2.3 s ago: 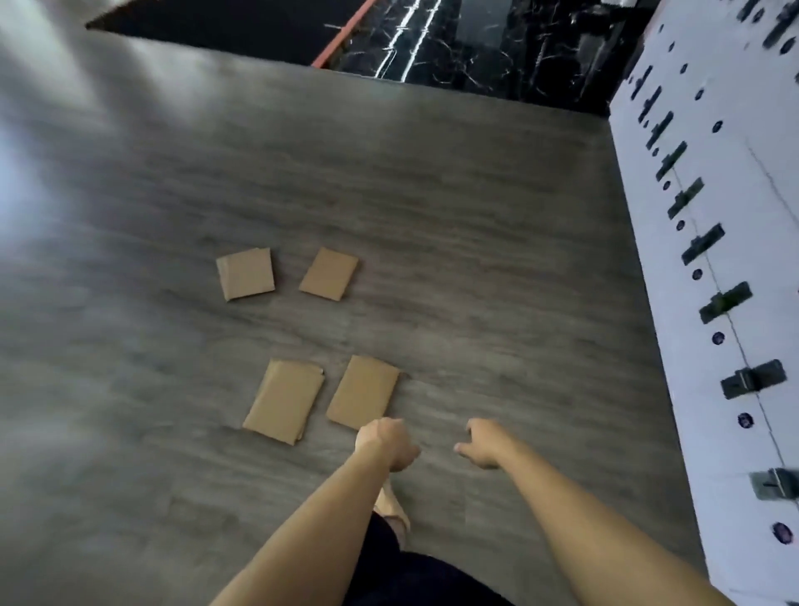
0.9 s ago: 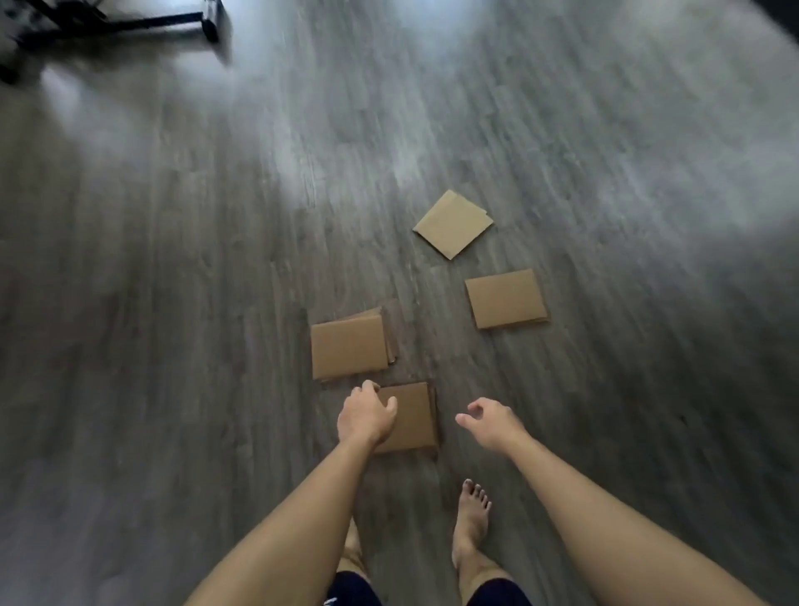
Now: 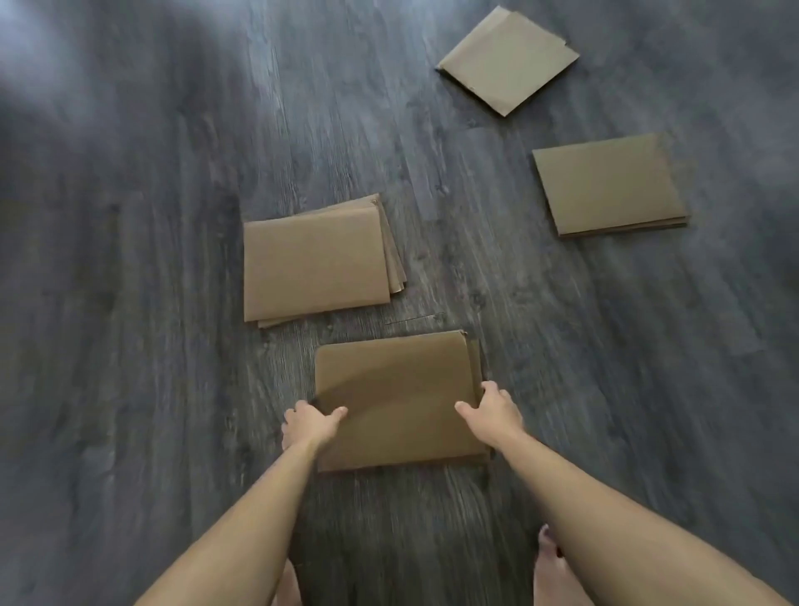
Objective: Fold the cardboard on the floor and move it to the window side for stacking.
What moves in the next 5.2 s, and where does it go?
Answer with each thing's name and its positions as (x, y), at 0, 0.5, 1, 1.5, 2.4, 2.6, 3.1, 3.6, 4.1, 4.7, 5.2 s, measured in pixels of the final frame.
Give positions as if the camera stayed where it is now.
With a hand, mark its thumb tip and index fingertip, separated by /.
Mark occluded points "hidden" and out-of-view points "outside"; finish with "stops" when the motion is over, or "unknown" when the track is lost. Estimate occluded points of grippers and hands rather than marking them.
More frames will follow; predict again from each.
stack of folded brown cardboard: (397, 402) (408, 402) (472, 316) hidden hidden hidden hidden hidden hidden hidden hidden
left hand: (342, 406)/(301, 407) (345, 397)/(320, 394) (328, 296)/(284, 277) unknown
right hand: (457, 399)/(486, 384) (469, 391)/(494, 385) (649, 292)/(686, 280) unknown

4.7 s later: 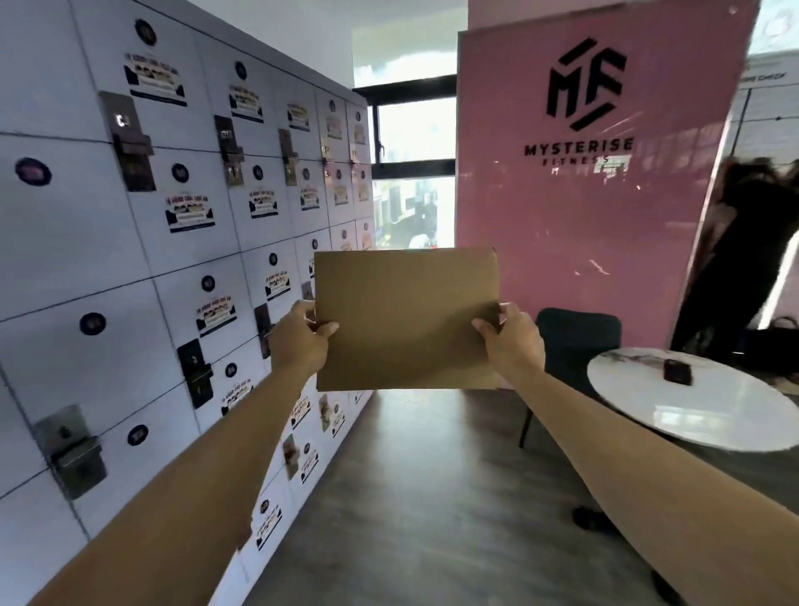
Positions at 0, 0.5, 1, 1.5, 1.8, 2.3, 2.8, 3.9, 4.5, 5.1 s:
stack of folded brown cardboard: (407, 319) (431, 271) (403, 248) (416, 237) (414, 233) (411, 227) (410, 226) (405, 239) (407, 261) (406, 276)
left hand: (336, 317)/(318, 302) (389, 270)/(378, 262) (376, 247)/(369, 242) (394, 235)/(389, 232) (393, 233)/(389, 230) (394, 228)/(390, 225) (394, 225)/(392, 223) (393, 239)/(391, 238) (396, 262)/(394, 263) (397, 277)/(394, 278)
right hand: (474, 314)/(488, 308) (473, 271)/(484, 268) (430, 246)/(438, 245) (438, 237)/(445, 238) (431, 230)/(436, 231) (426, 226)/(432, 226) (423, 223)/(427, 224) (416, 239)/(421, 240) (417, 262)/(422, 263) (417, 277)/(421, 279)

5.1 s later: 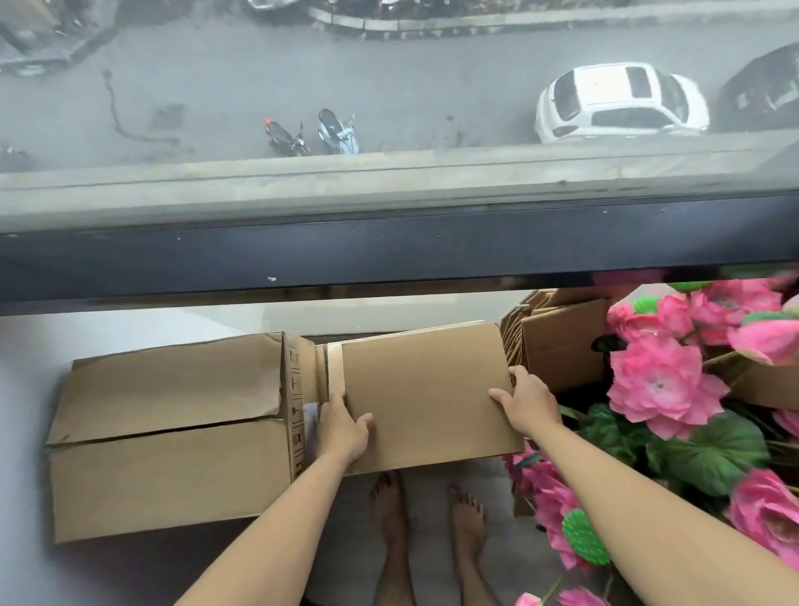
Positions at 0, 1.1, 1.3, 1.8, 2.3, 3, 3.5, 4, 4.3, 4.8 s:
stack of folded brown cardboard: (426, 397) (409, 395) (409, 395) (409, 395) hidden hidden hidden hidden hidden hidden
left hand: (370, 413)/(344, 394) (396, 437)/(392, 393) (421, 463)/(419, 425) outside outside unknown
right hand: (491, 387)/(508, 371) (495, 430)/(508, 408) (519, 489)/(537, 470) outside outside unknown

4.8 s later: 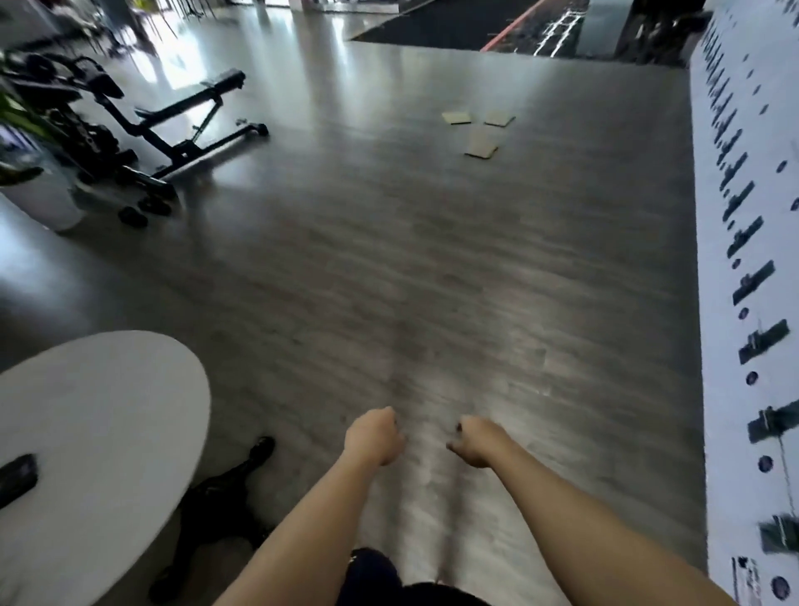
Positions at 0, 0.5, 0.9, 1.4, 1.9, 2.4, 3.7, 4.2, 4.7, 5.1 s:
left hand: (403, 428)/(391, 423) (407, 292)/(399, 293) (432, 216)/(427, 220) (430, 165)/(427, 170) (443, 117)/(442, 121) (470, 88)/(469, 93) (505, 44)/(501, 48) (497, 42)/(493, 46) (482, 48)/(478, 54) (486, 51)/(482, 57)
right hand: (445, 441)/(459, 433) (441, 302)/(453, 302) (466, 235)/(474, 241) (460, 173)/(466, 178) (461, 132)/(468, 137) (490, 102)/(496, 108) (515, 51)/(518, 56) (505, 45)/(508, 49) (493, 48)/(493, 53) (494, 54)/(493, 59)

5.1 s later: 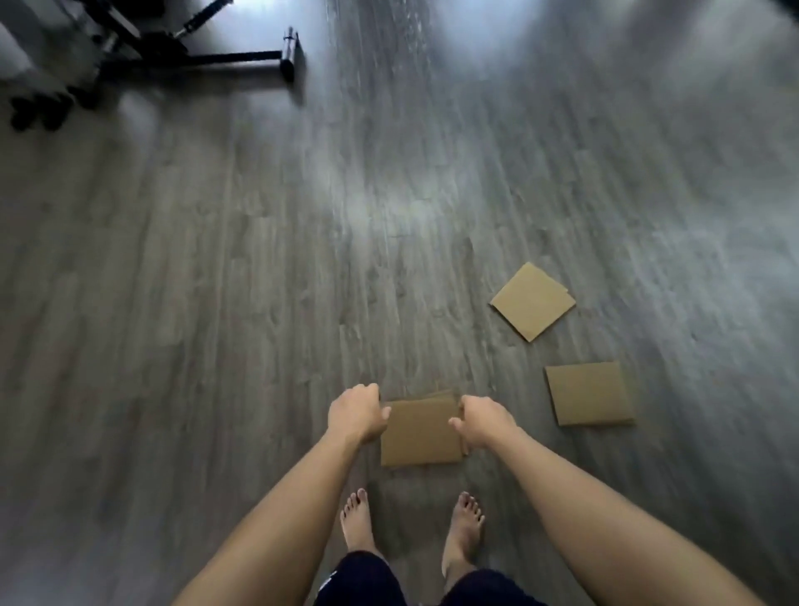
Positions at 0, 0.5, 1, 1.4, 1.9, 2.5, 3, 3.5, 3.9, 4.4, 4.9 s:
stack of folded brown cardboard: (422, 430) (422, 430) (422, 430) (422, 432) (436, 431) (480, 306) (272, 141) hidden hidden hidden hidden
left hand: (389, 403)/(375, 398) (394, 420)/(384, 418) (394, 432)/(379, 427) (399, 432)/(379, 432) (403, 426)/(388, 424) (417, 297)/(395, 287) (97, 181)/(46, 156) unknown
right hand: (449, 418)/(463, 411) (460, 412)/(469, 408) (449, 425)/(461, 418) (446, 424)/(466, 422) (462, 424)/(480, 423) (535, 298)/(558, 291) (362, 111)/(402, 87) outside unknown

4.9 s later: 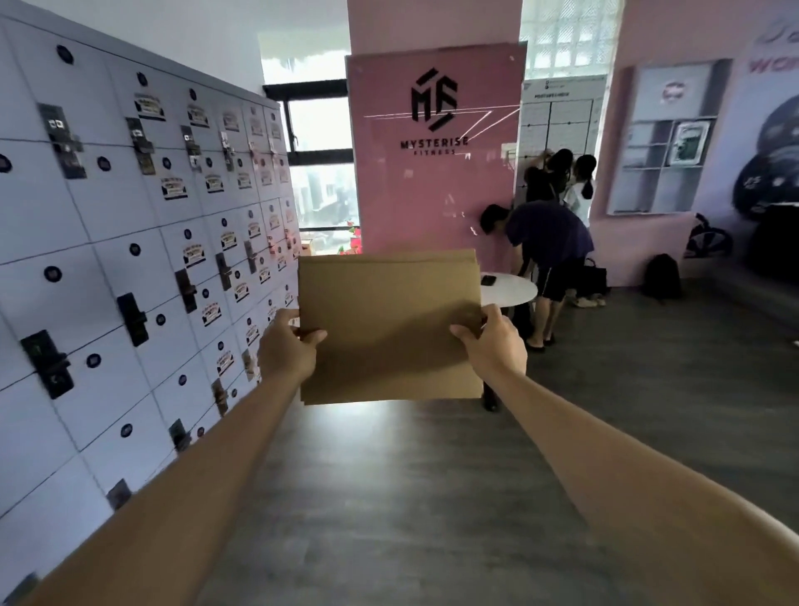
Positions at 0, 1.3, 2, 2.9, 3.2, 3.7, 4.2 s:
stack of folded brown cardboard: (391, 327) (343, 230) (318, 220) (326, 212) (327, 209) stops
left hand: (324, 329)/(301, 316) (316, 230)/(307, 225) (297, 220)/(292, 216) (310, 211)/(307, 208) (313, 209)/(310, 207) stops
right hand: (454, 323)/(479, 315) (366, 225)/(376, 222) (335, 216)/(343, 215) (339, 210)/(345, 209) (339, 207)/(345, 207) (339, 203)/(345, 202) (334, 203)/(338, 203)

